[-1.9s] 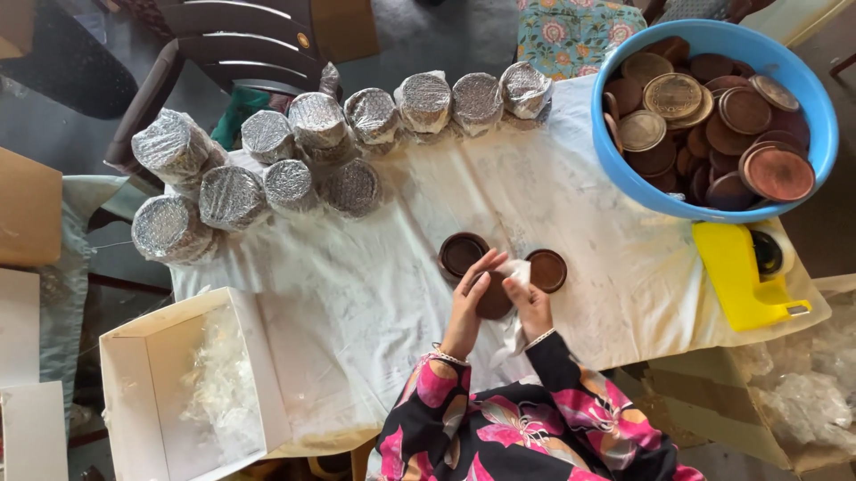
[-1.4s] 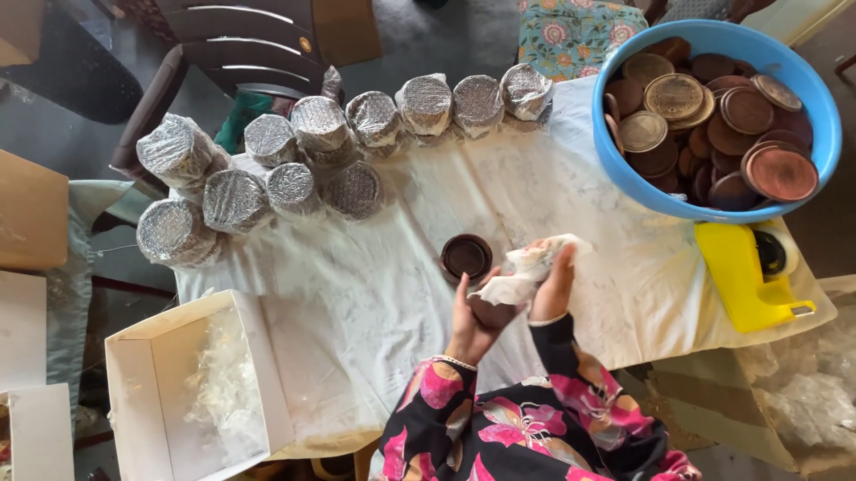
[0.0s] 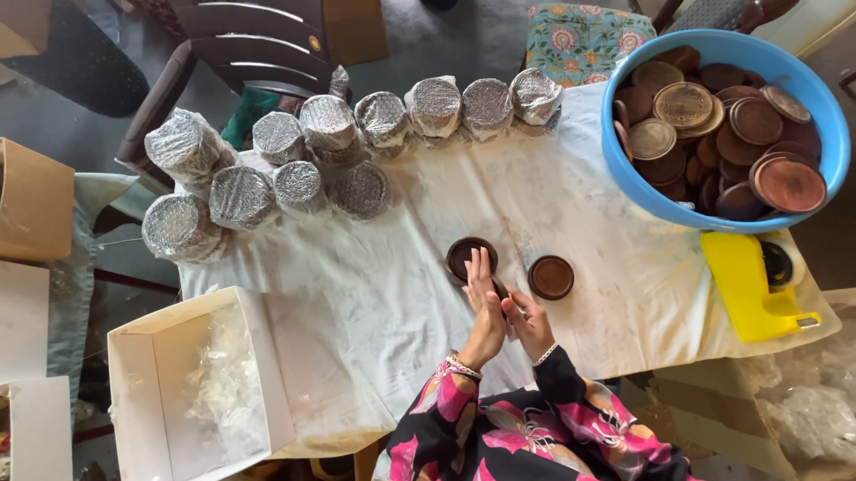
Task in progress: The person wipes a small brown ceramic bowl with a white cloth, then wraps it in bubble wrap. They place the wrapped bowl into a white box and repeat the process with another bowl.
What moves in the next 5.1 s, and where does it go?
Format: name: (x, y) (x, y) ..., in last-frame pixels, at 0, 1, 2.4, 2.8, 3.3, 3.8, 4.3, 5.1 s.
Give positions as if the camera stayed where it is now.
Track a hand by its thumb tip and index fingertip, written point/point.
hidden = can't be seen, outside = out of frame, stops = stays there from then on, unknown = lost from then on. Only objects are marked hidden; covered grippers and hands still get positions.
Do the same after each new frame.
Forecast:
white wiping cloth: (515, 317) (533, 297) (522, 273) (468, 297) (481, 290) (475, 307) (474, 314) (495, 285)
round brown wooden coaster: (498, 293) (455, 266) (472, 257) stops
round brown wooden coaster: (551, 277) (551, 277) (478, 302) (470, 299) (478, 297) (481, 297) (484, 298) (488, 290)
left hand: (492, 292)/(481, 250) (423, 281)/(431, 259) (461, 275)/(489, 261) (443, 272)/(481, 255) (462, 272)/(489, 252) (475, 274)/(502, 258) (459, 271)/(490, 252) (465, 279)/(479, 254)
right hand: (509, 298)/(498, 285) (541, 285)/(535, 274) (510, 271)/(520, 262) (482, 310)/(465, 288) (484, 310)/(477, 281) (482, 319)/(475, 288) (482, 326)/(470, 300) (496, 303)/(492, 280)

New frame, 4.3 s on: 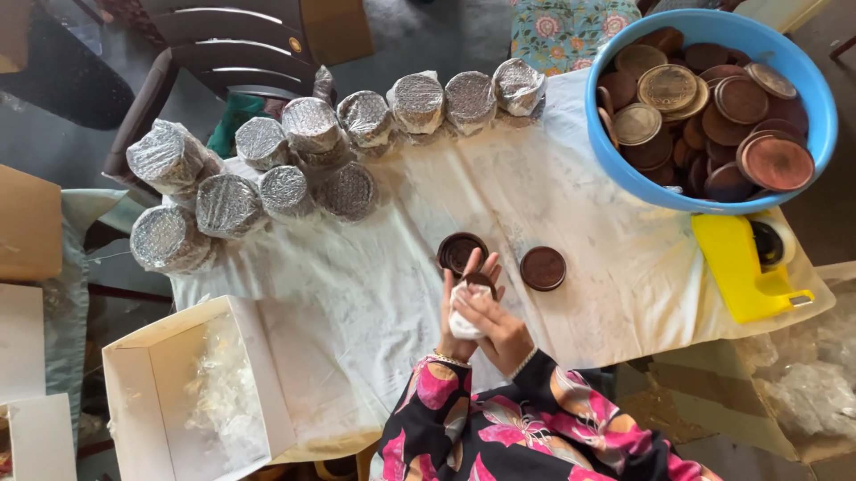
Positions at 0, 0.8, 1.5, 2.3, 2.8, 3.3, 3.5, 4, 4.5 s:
white wiping cloth: (465, 313) (486, 282) (509, 281) (469, 319) (519, 284) (512, 283) (503, 286) (480, 291) (477, 288)
round brown wooden coaster: (475, 295) (480, 287) (470, 295) (486, 285) (495, 279) (484, 297) (484, 297) hidden hidden
left hand: (448, 270)/(479, 249) (454, 278)/(469, 252) (430, 270)/(474, 252) (427, 278)/(468, 253) (435, 268)/(461, 241) (448, 270)/(474, 251) (452, 267)/(477, 244) (449, 269)/(486, 250) (449, 273)/(489, 254)
right hand: (474, 324)/(461, 299) (488, 300)/(483, 277) (502, 282)/(508, 272) (472, 332)/(466, 295) (509, 280)/(502, 276) (498, 274)/(508, 271) (496, 278)/(499, 271) (483, 305)/(475, 271) (482, 302)/(472, 265)

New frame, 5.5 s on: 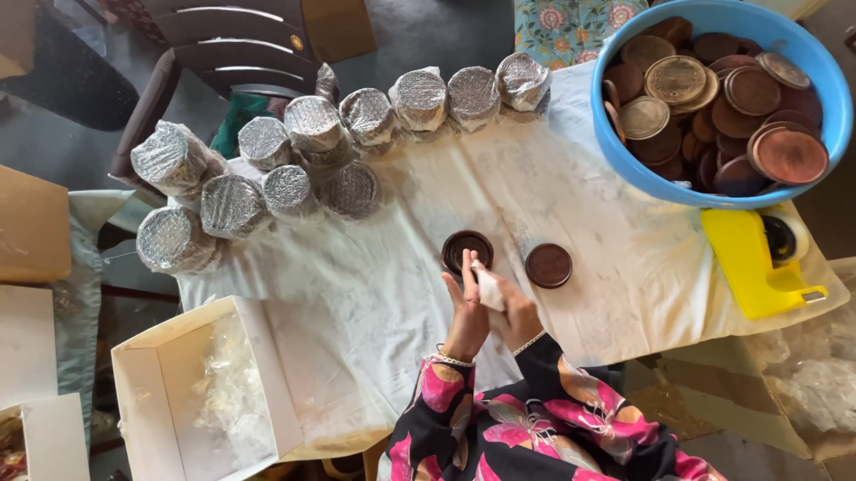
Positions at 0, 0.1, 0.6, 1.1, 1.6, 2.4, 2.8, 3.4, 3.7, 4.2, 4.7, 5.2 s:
white wiping cloth: (488, 287) (510, 277) (495, 291) (464, 314) (485, 297) (472, 299) (469, 300) (510, 280) (515, 307) (510, 308) (504, 313) (489, 285)
round brown wooden coaster: hidden (490, 281) (474, 304) (468, 300) (469, 287) hidden hidden (475, 283) (490, 291) (494, 310) (492, 310) (478, 275)
left hand: (442, 277)/(469, 249) (438, 275)/(479, 246) (434, 273)/(478, 255) (434, 271)/(479, 246) (417, 273)/(452, 248) (457, 272)/(484, 252) (428, 279)/(456, 250) (471, 276)/(477, 255) (488, 287)/(494, 265) (470, 279)/(463, 262) (446, 274)/(441, 262) (438, 275)/(434, 263)
right hand: (486, 300)/(491, 269) (501, 282)/(503, 264) (489, 296)/(493, 286) (469, 326)/(460, 290) (495, 302)/(491, 276) (477, 309)/(472, 272) (465, 315)/(462, 275) (493, 276)/(502, 275) (512, 276)/(499, 291) (496, 312)/(515, 288) (490, 326)/(510, 288) (475, 302)/(493, 253)

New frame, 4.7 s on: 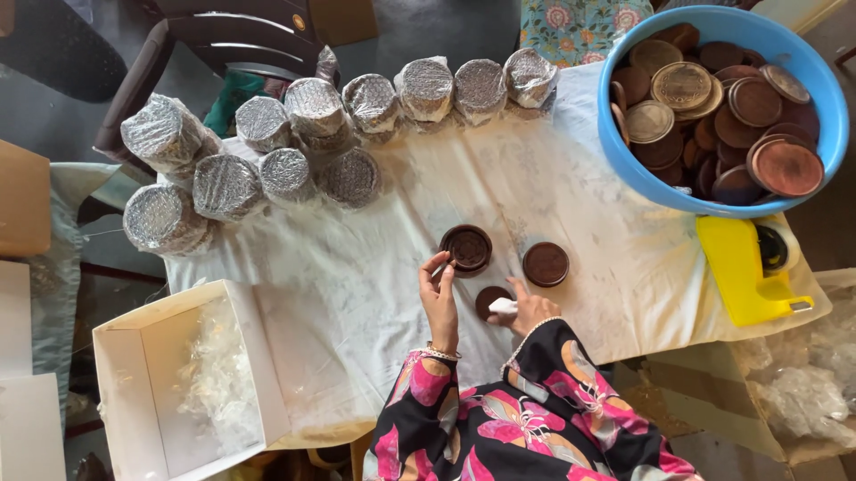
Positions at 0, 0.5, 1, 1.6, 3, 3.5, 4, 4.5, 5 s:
white wiping cloth: (503, 307) (491, 278) (478, 296) (536, 269) (461, 311) (460, 318) (469, 305) (474, 299) (481, 291)
round brown wooden coaster: (494, 303) (484, 268) (465, 248) (470, 243) stops
round brown wooden coaster: (546, 263) (546, 263) (546, 263) (546, 263) (473, 291) (466, 288) (465, 293) (467, 291) (475, 289)
left hand: (449, 266)/(443, 253) (441, 267)/(437, 254) (442, 267)/(436, 255) (442, 267)/(437, 255) (441, 264)/(470, 248) (429, 262)/(473, 241) (425, 265)/(479, 246) (425, 267)/(475, 245) (435, 268)/(471, 244)
right hand: (488, 319)/(510, 282) (476, 295)/(497, 246) (482, 295)/(472, 255) (531, 285)/(547, 243) (475, 315)/(463, 282) (467, 327)/(452, 297) (472, 315)/(456, 289) (477, 309)/(464, 280) (468, 310)/(474, 266)

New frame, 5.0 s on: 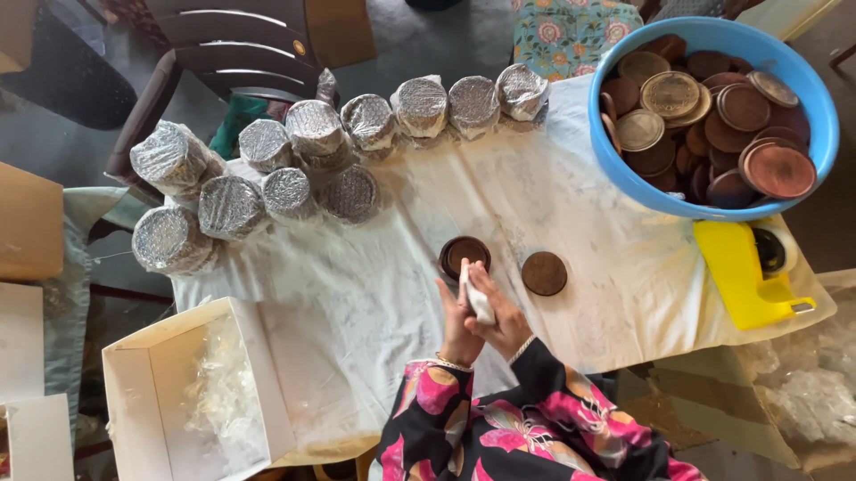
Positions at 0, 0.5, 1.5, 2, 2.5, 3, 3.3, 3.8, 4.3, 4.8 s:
white wiping cloth: (479, 301) (508, 286) (479, 296) (484, 282) (524, 278) (470, 300) (473, 303) (480, 293) (472, 291) (506, 279)
round brown wooden coaster: (474, 299) (482, 297) (472, 297) (481, 290) (489, 283) (477, 290) (469, 294) (474, 295) (480, 295) (485, 295)
left hand: (434, 279)/(469, 255) (450, 270)/(483, 249) (432, 272)/(478, 248) (445, 275)/(480, 252) (460, 267)/(467, 245) (451, 269)/(487, 250) (436, 275)/(478, 251) (443, 277)/(477, 253) (433, 280)/(463, 257) (444, 271)/(480, 249)
right hand: (467, 320)/(472, 276) (495, 285)/(495, 274) (480, 315)/(469, 286) (488, 303)/(488, 265) (513, 279)/(510, 275) (471, 305)/(468, 293) (471, 322)/(466, 290) (469, 321)/(473, 271) (469, 313)/(473, 267) (494, 282)/(494, 275)

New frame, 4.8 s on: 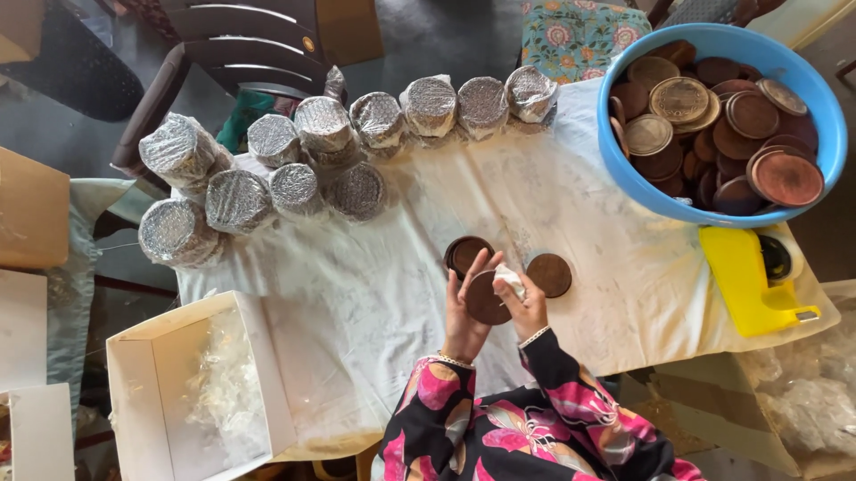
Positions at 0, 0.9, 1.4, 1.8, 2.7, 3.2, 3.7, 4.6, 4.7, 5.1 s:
white wiping cloth: (510, 281) (470, 318) (484, 305) (519, 287) (466, 327) (487, 315) (493, 298) (537, 279) (552, 279) (572, 295)
round brown wooden coaster: (488, 297) (472, 300) (487, 294) (496, 290) (469, 305) (469, 300) (462, 264) (474, 261) stops
left hand: (448, 271)/(484, 250) (427, 277)/(470, 250) (439, 278)/(479, 253) (438, 275)/(473, 250) (446, 277)/(475, 256) (418, 279)/(451, 261) (407, 282)/(426, 259) (422, 289)/(426, 275) stops
right hand: (498, 283)/(498, 277) (471, 330)/(460, 298) (476, 323)/(474, 288) (501, 291)/(511, 280) (464, 339)/(463, 296) (491, 319)/(484, 295) (501, 307)/(484, 279) (530, 287)/(539, 251) (543, 290)/(565, 251) (557, 303)/(570, 293)

